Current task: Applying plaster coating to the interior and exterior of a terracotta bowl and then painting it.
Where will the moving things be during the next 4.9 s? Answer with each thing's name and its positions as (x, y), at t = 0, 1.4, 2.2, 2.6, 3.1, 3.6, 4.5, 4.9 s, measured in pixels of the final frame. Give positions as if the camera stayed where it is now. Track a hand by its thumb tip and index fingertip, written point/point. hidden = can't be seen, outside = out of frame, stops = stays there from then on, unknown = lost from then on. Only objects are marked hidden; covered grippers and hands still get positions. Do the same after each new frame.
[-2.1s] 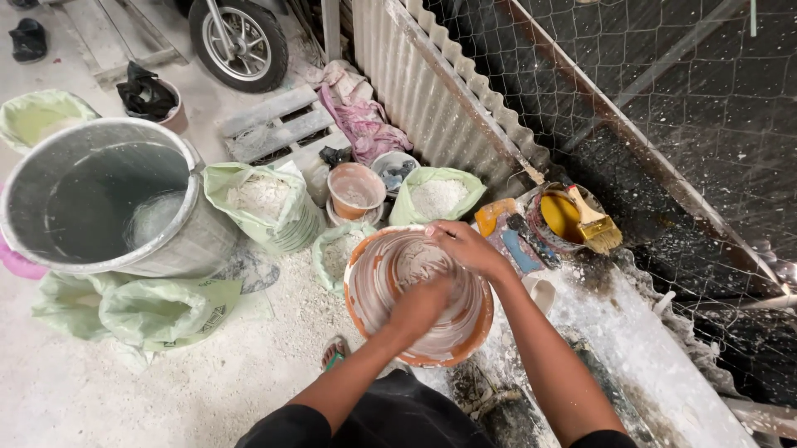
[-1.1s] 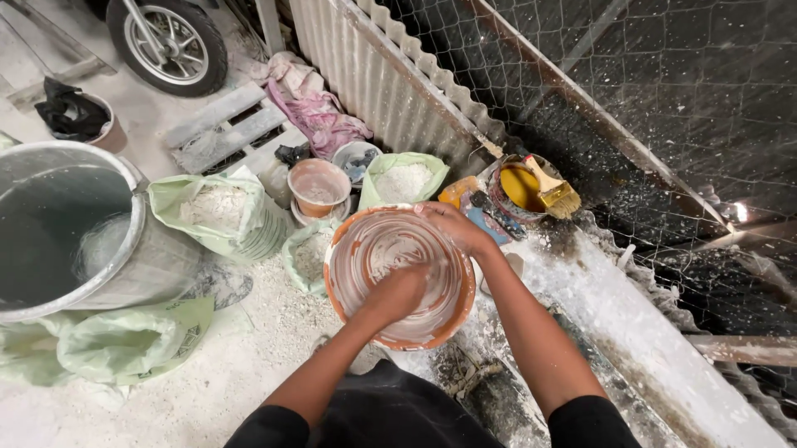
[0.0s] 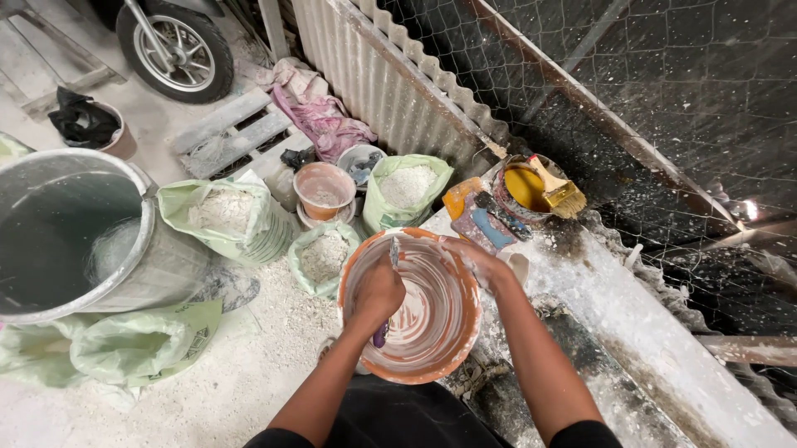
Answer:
terracotta-colored bowl: (408, 305) (380, 317) (370, 316) (365, 316) (367, 318) (362, 327) (381, 303) (383, 305)
purple-handled scraper: (389, 286) (379, 292) (362, 297) (380, 298) (393, 292) (409, 276) (374, 279) (382, 283)
left hand: (394, 272)/(386, 244) (395, 286)/(406, 257) (374, 282)/(373, 255) (393, 284)/(396, 262) (405, 288)/(415, 273) (411, 274)/(406, 265) (377, 281)/(375, 258) (388, 287)/(383, 269)
right hand: (442, 243)/(439, 245) (430, 258)/(419, 255) (442, 271)/(433, 273) (410, 276)/(402, 255) (424, 277)/(411, 258) (415, 282)/(405, 265) (440, 277)/(443, 251) (442, 258)/(434, 253)

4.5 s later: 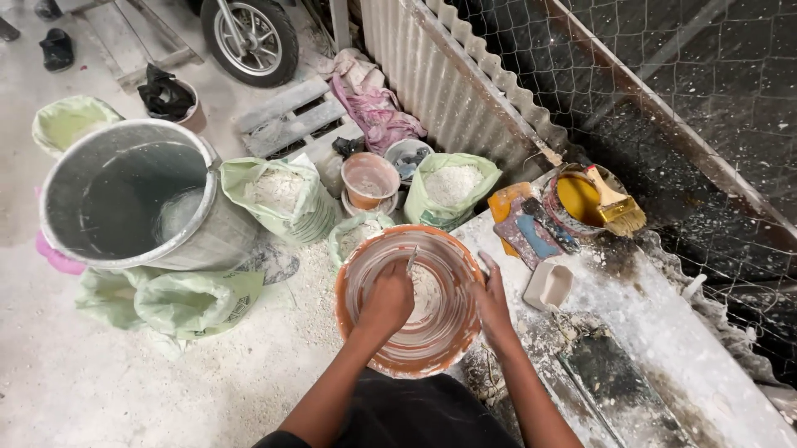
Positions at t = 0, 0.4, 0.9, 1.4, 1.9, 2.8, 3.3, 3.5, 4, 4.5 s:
terracotta-colored bowl: (410, 301) (411, 304) (415, 304) (412, 302) (395, 292) (400, 290) (404, 285) (402, 283) (395, 285) (399, 294)
purple-handled scraper: (405, 276) (413, 281) (413, 286) (407, 279) (407, 268) (426, 306) (394, 277) (436, 285) (391, 249) (428, 307)
left hand: (408, 278)/(407, 255) (418, 285)/(414, 267) (413, 291)/(416, 263) (414, 267)/(405, 245) (409, 272)/(411, 262) (436, 287)/(441, 277) (421, 257)/(418, 265) (439, 276)/(445, 272) (440, 294)/(447, 285) (437, 287)/(445, 270)
right hand: (472, 281)/(478, 255) (476, 263)/(468, 256) (482, 263)/(466, 261) (476, 259)/(463, 257) (461, 250)/(447, 250) (467, 245)/(455, 246) (474, 241)/(458, 244) (472, 240)/(457, 242) (465, 245)/(450, 248) (473, 251)/(457, 256)

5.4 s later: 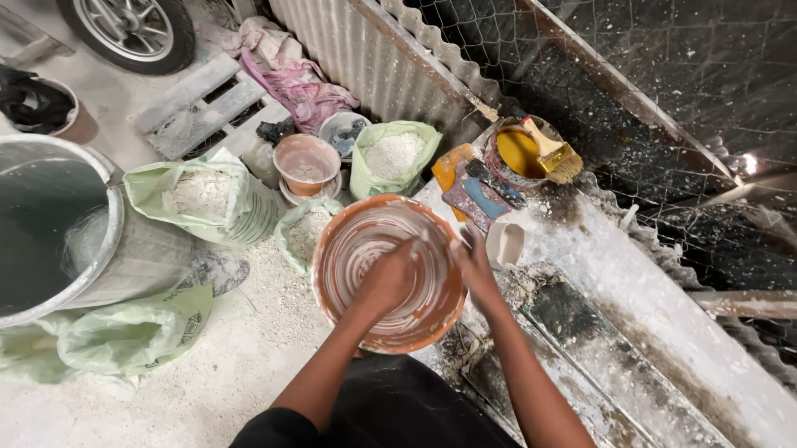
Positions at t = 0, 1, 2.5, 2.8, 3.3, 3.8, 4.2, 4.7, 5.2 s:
terracotta-colored bowl: (389, 274) (387, 272) (383, 272) (380, 280) (386, 288) (379, 289) (379, 290) (369, 283) (373, 278)
purple-handled scraper: (403, 259) (406, 266) (403, 252) (371, 243) (402, 256) (401, 274) (381, 251) (404, 275) (378, 235)
left hand: (412, 261)/(415, 233) (413, 264)/(425, 257) (404, 246)/(410, 230) (377, 241)/(372, 242) (405, 258)/(408, 235) (405, 267)/(410, 258) (393, 249)/(399, 236) (404, 263)/(415, 250) (390, 244)/(391, 227)
right hand: (455, 239)/(466, 224) (450, 226)/(440, 219) (446, 224)/(437, 221) (448, 234)/(437, 230) (451, 239)/(441, 235) (444, 237)/(427, 235) (441, 240)/(427, 234) (436, 233)/(421, 233) (439, 230)/(422, 230)

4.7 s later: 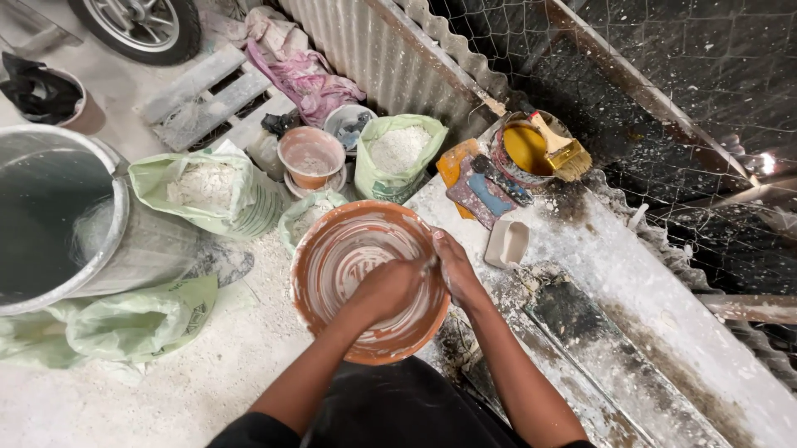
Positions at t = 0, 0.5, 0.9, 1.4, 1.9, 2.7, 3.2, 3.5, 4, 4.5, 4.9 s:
purple-handled scraper: (406, 276) (381, 234) (381, 257) (367, 248) (396, 294) (398, 298) (379, 278) (376, 273) (380, 278) (372, 286) (402, 271)
left hand: (406, 264)/(418, 250) (392, 245)/(393, 226) (399, 250)/(412, 233) (400, 243)/(412, 228) (423, 279)/(434, 283) (411, 294)/(418, 290) (411, 285)/(420, 285) (408, 284)/(420, 287) (403, 286)/(422, 286) (401, 294)/(422, 293) (409, 282)/(417, 269)
right hand: (440, 233)/(425, 232) (443, 230)/(425, 229) (442, 227)/(426, 227) (439, 229)/(422, 229) (440, 226)/(420, 225) (415, 232)/(407, 225) (419, 232)/(411, 224) (417, 232)/(409, 223) (413, 233)/(406, 224) (412, 234)/(405, 225) (426, 250)/(418, 224)

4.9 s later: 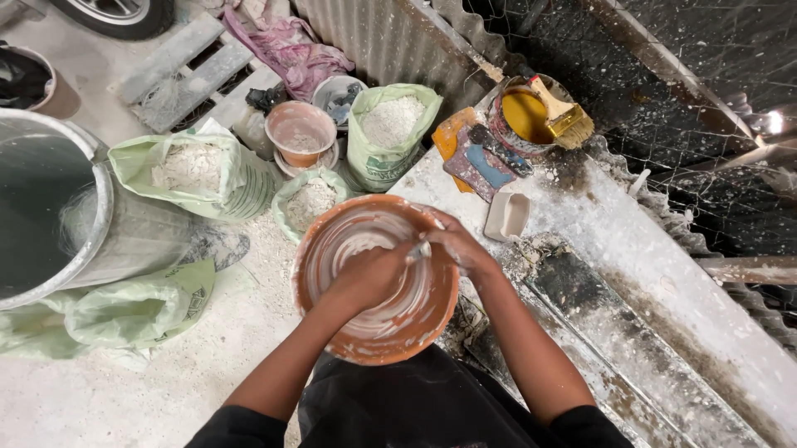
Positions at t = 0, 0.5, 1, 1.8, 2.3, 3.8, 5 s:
terracotta-colored bowl: (376, 279) (416, 231) (416, 240) (414, 240) (410, 236) (423, 246) (431, 269)
purple-handled scraper: (398, 259) (413, 232) (409, 232) (378, 228) (380, 236) (406, 243) hidden
left hand: (406, 270)/(414, 256) (411, 241)/(408, 214) (419, 230)/(417, 220) (415, 216)/(411, 216) (416, 221)/(414, 219) (419, 239)/(419, 239) (440, 226)/(435, 219)
right hand: (422, 235)/(412, 207) (436, 185)/(421, 160) (424, 199)/(403, 174) (414, 198)/(396, 174) (405, 198)/(386, 176) (419, 205)/(401, 186) (434, 230)/(408, 206)

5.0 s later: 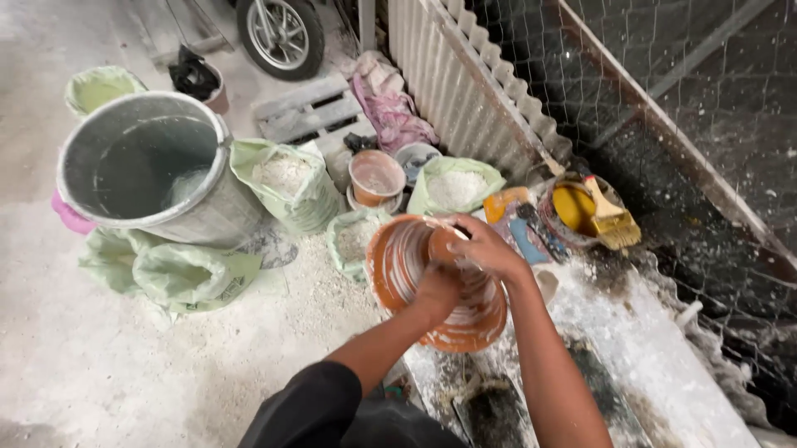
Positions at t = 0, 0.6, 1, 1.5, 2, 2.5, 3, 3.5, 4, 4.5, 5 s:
terracotta-colored bowl: (436, 283) (445, 297) (441, 283) (444, 278) (442, 275) (438, 278) (431, 277) (432, 279) (434, 277) (434, 267) (439, 272)
purple-handled scraper: hidden hidden hidden hidden (422, 276) (440, 283) (435, 291) (440, 301) (434, 286) (431, 274) (435, 313)
left hand: (460, 267)/(458, 261) (455, 284)/(457, 274) (451, 285)/(451, 281) (461, 280)/(461, 273) (449, 260)/(455, 252) (467, 262)/(466, 257) (470, 285)/(468, 282) (464, 282)/(457, 279) (444, 293)/(445, 298) (442, 282)/(437, 286) (444, 311)/(443, 311)
right hand: (451, 249)/(438, 222) (443, 255)/(425, 237) (451, 244)/(435, 226) (457, 247)/(435, 222) (452, 243)/(430, 218) (437, 244)/(417, 220) (440, 239)/(420, 220) (440, 242)/(424, 222) (447, 238)/(431, 217) (452, 230)/(437, 209) (452, 234)/(438, 217)

